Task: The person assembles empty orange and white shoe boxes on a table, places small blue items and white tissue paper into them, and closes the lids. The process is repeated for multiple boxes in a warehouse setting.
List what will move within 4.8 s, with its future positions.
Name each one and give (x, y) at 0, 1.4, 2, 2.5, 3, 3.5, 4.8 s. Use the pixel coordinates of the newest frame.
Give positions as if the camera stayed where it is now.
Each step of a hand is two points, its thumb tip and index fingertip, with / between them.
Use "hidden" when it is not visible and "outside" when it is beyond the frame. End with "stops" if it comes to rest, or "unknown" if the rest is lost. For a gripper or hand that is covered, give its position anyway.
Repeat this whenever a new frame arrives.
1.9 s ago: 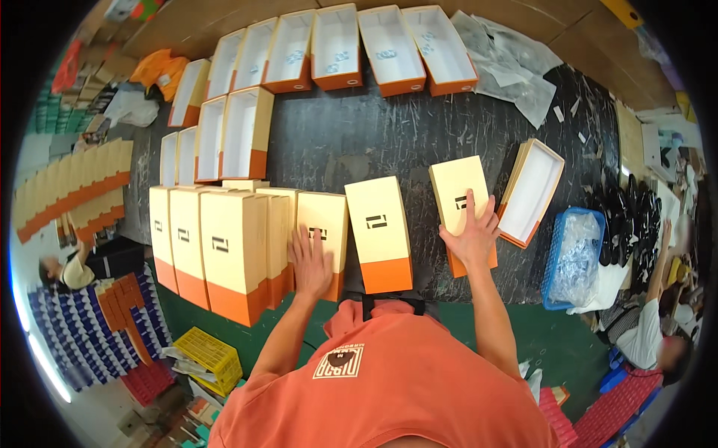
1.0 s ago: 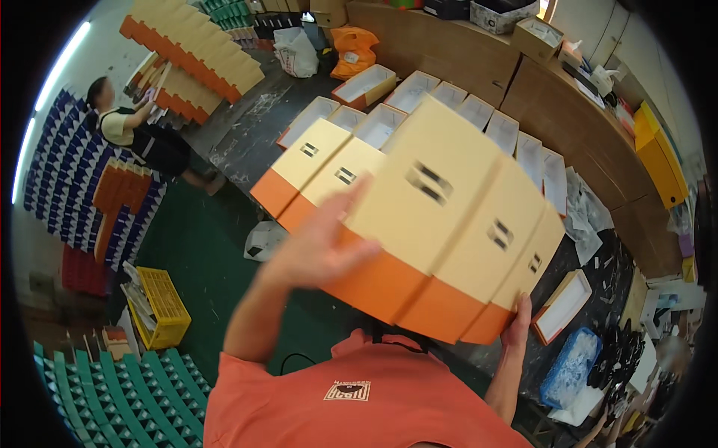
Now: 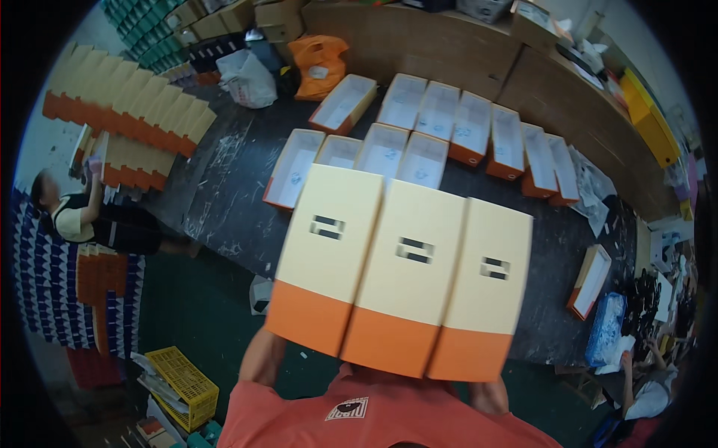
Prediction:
row of three closed cream and orange shoe boxes: (406, 274) (176, 227) (170, 211) stops
open orange shoe box with white interior: (293, 168) (293, 168) (271, 113) (506, 225) (446, 210) (485, 268) (562, 268)
open orange shoe box with white interior: (337, 155) (337, 155) (310, 143) (548, 236) (497, 221) (519, 282) (574, 266)
open orange shoe box with white interior: (380, 151) (380, 151) (380, 151) (380, 151) (367, 174) (448, 254) (475, 244)
open orange shoe box with white interior: (343, 103) (343, 103) (343, 103) (343, 103) (326, 154) (407, 233) (438, 230)
shoe in white tissue wrap: hidden hidden hidden hidden hidden (596, 202) (603, 224)
left hand: (307, 256)/(310, 252) (166, 278)/(168, 278) (285, 327)/(286, 323) (344, 148)/(335, 130) (337, 173)/(336, 171) (419, 269)/(423, 246) (592, 233)/(584, 221)
right hand: (484, 327)/(473, 320) (276, 243)/(284, 241) (285, 126)/(283, 133) (526, 232)/(521, 242) (460, 230)/(472, 225) (522, 302)/(530, 301) (617, 262)/(610, 255)

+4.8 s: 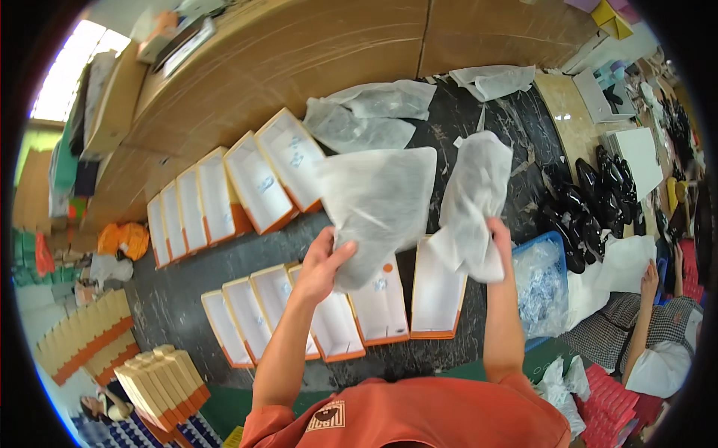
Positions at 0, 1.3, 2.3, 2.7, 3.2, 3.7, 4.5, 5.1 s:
cream and orange box lid: (439, 291) (439, 291) (439, 291) (439, 291) (439, 291) (439, 291) (439, 291) (447, 314)
shoe in white tissue wrap: (376, 207) (381, 288) stops
shoe in white tissue wrap: (473, 204) (488, 109) (399, 194) (399, 194) (397, 155) (311, 286) (269, 345) (280, 329)
shoe in white tissue wrap: (353, 129) (362, 135) (306, 337) (331, 309) (337, 302) stops
white tissue wrap: (494, 81) (519, 71) (428, 246) hidden hidden hidden hidden hidden
shoe in white tissue wrap: (387, 99) (387, 99) (387, 99) (387, 99) (408, 80) (416, 160) hidden hidden
left hand: (354, 244)/(344, 221) (357, 131)/(334, 139) (282, 339)/(303, 324) (317, 315)/(309, 304) (404, 167)/(390, 158) (310, 302)/(327, 284) (305, 337)/(289, 314) (311, 350)/(310, 344)
right hand: (486, 212)/(470, 201) (474, 73)/(495, 60) (448, 299)/(454, 267) (347, 318)/(345, 288) (438, 110)/(439, 91) (403, 197)/(432, 163) (326, 349)/(328, 327) (457, 340)/(489, 321)

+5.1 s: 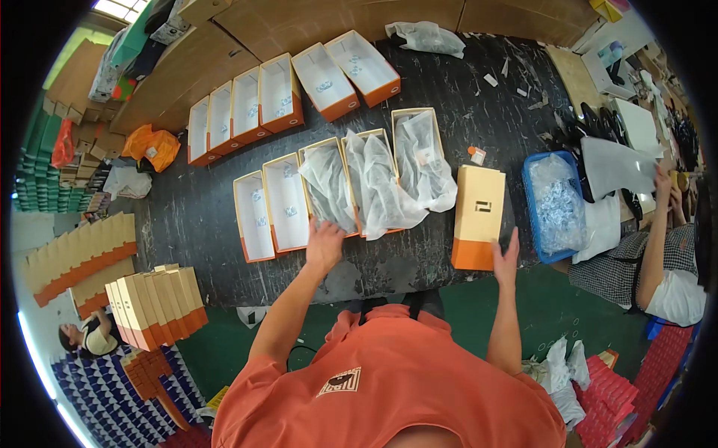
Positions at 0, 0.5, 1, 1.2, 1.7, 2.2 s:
open orange shoe box with white interior: (374, 183) (374, 183) (374, 183) (374, 183) (374, 183) (396, 234)
open orange shoe box with white interior: (329, 188) (348, 253) (335, 252) (336, 249) (339, 262) (339, 262)
cream and orange box lid: (478, 217) (456, 267) (338, 248) (337, 246) (339, 258) (339, 258)
cream and orange box lid: hidden hidden hidden hidden (463, 255) (403, 271)
shoe in white tissue wrap: (328, 188) (337, 258) hidden hidden hidden hidden
shoe in white tissue wrap: (379, 185) (379, 185) (379, 185) (379, 185) (379, 185) (391, 215)
left hand: (342, 245)/(341, 239) (338, 245)/(339, 227) (330, 205)/(330, 210) (332, 202)/(332, 206) (349, 202)/(348, 180) (375, 179)/(375, 175)
right hand: (488, 245)/(517, 228) (419, 304)/(465, 284) (342, 293)/(360, 260) (341, 292)/(358, 257) (432, 280)/(468, 263) (391, 309)/(421, 282)

